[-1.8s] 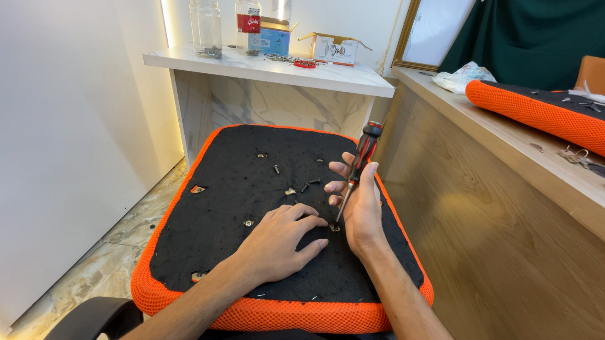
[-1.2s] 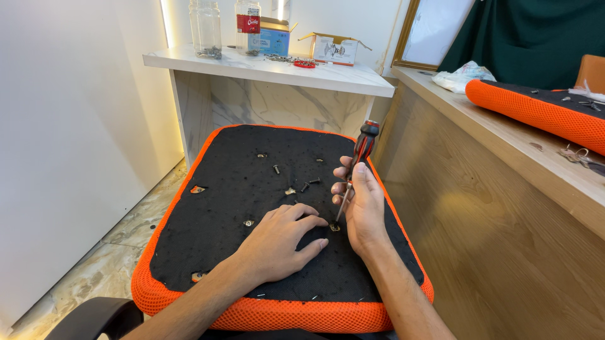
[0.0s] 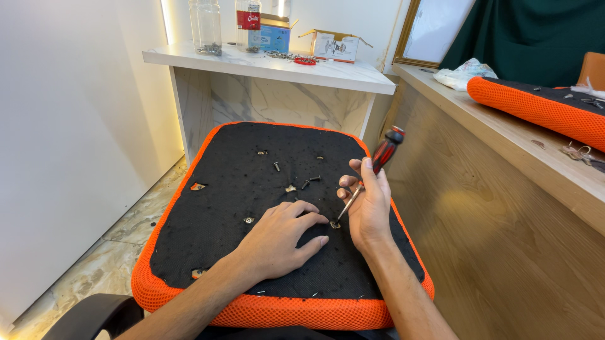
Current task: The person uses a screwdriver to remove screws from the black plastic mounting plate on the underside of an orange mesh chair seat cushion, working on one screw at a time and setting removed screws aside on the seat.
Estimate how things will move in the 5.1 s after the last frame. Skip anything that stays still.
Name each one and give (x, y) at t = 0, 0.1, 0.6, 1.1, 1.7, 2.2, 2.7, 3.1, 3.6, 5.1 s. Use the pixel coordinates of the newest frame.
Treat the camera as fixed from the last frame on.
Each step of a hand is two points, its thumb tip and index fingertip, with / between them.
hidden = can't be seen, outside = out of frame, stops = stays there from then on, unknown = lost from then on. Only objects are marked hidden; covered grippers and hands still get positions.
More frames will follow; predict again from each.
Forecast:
red and black screwdriver: (375, 166) (373, 167) (371, 163) (375, 164) (365, 160) (367, 162) (372, 164) (369, 158) (366, 159) (358, 159)
right hand: (371, 159)/(360, 159) (383, 163)/(362, 155) (373, 162)/(354, 157) (370, 164)/(354, 157) (375, 162)/(354, 154) (377, 161)/(350, 153) (381, 164)/(361, 156) (366, 162)/(350, 160) (359, 164)/(350, 156) (370, 164)/(347, 155)

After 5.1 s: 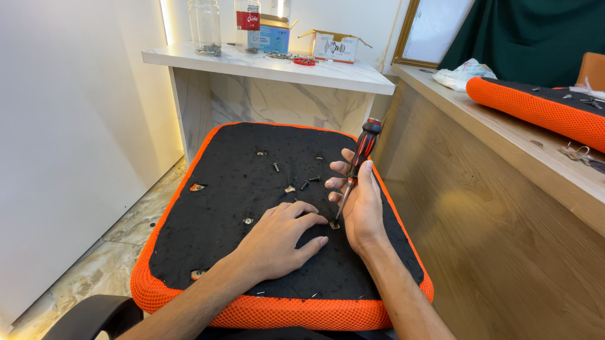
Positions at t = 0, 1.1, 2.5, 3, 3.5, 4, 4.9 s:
red and black screwdriver: (358, 160) (357, 158) (364, 161) (361, 159) (366, 162) (363, 159) (372, 164)

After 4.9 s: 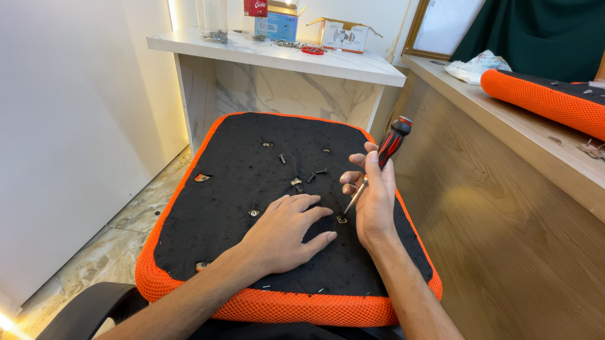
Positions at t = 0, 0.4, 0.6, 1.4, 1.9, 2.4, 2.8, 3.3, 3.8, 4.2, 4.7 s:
red and black screwdriver: (382, 157) (377, 153) (369, 152) (382, 156) (372, 151) (383, 164) (386, 189) (384, 190) (377, 170) (297, 145) (287, 143)
long black screw: (343, 215) (343, 215) (343, 214) (343, 215) (343, 215) (341, 215) (301, 204) (307, 217) (302, 216) hidden hidden
left hand: (331, 238)/(327, 213) (331, 238)/(327, 212) (331, 239)/(327, 212) (331, 238)/(327, 213) (331, 239)/(327, 214) (329, 237)/(325, 213) (303, 221)/(300, 193) (302, 221)/(298, 210) (255, 208)/(257, 195) (245, 211)/(251, 201) (251, 215)/(254, 206)
right hand: (377, 157)/(367, 148) (366, 153)/(367, 149) (387, 155)/(363, 144) (373, 155)/(363, 151) (366, 155)/(357, 152) (392, 157)/(377, 153) (406, 182)/(385, 182) (400, 180)/(383, 182) (389, 162)/(367, 159) (293, 139)/(287, 134) (279, 144)/(278, 133)

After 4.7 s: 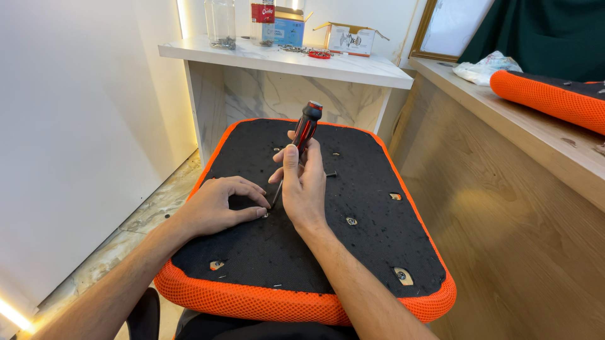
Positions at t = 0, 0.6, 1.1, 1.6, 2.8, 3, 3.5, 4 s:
red and black screwdriver: (298, 144) (294, 143) (298, 145) (292, 152) (288, 151) (290, 151) (286, 146) (284, 144)
left hand: (262, 216)/(265, 207) (261, 217)/(266, 206) (267, 220)/(266, 206) (266, 220)/(264, 210) (265, 218)/(259, 213) (265, 219)/(258, 213) (270, 215)/(264, 202) (276, 202)/(271, 198)
right hand: (291, 146)/(290, 135) (287, 148)/(283, 137) (298, 147)/(285, 140) (287, 152)/(280, 144) (276, 154)/(279, 142) (277, 155)/(280, 141) (284, 153)/(268, 145) (282, 150)/(269, 140)

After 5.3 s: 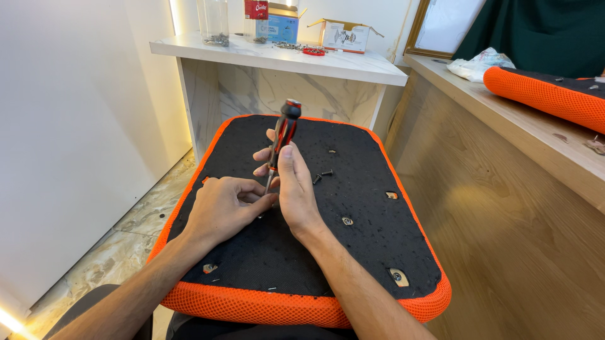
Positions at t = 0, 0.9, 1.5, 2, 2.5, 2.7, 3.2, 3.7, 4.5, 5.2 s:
red and black screwdriver: (279, 145) (283, 148) (279, 145) (273, 144) (280, 144) (292, 153) (295, 154) (284, 146) (279, 145) (295, 153)
right hand: (287, 151)/(270, 140) (293, 148)/(272, 140) (288, 147)/(267, 141) (279, 149)/(258, 147) (282, 146)/(265, 142) (277, 148)/(268, 152) (275, 151)/(273, 146) (277, 150)/(267, 146) (269, 151)/(273, 146) (293, 147)/(274, 144)

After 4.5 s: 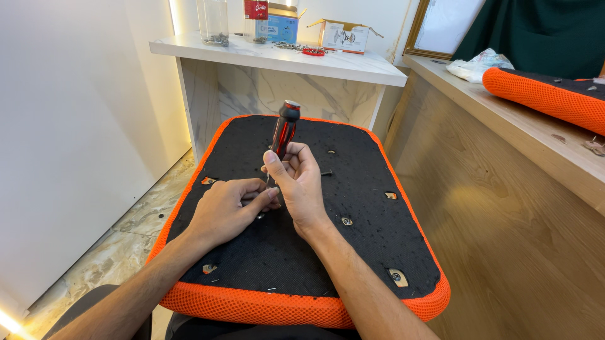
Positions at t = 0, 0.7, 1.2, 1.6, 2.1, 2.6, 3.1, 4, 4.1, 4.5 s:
red and black screwdriver: (280, 144) (295, 153) (297, 152) (299, 154) (282, 149) (285, 152) (281, 148) (266, 144) (279, 143) (290, 150)
left hand: (273, 192)/(269, 203) (273, 198)/(272, 201) (272, 200)/(272, 198) (272, 215)/(271, 199) (255, 218)/(254, 190) (255, 219)/(257, 193) (255, 218)/(260, 197) (270, 211)/(262, 206) (270, 207)/(264, 201) (272, 206)/(267, 201)
right hand: (270, 151)/(274, 146) (294, 147)/(274, 144) (301, 147)/(278, 143) (283, 145)/(275, 147) (271, 151)/(271, 144) (269, 154)/(264, 153) (277, 152)/(262, 147) (255, 142)/(288, 101) (266, 142)/(301, 103) (288, 139)/(324, 100)

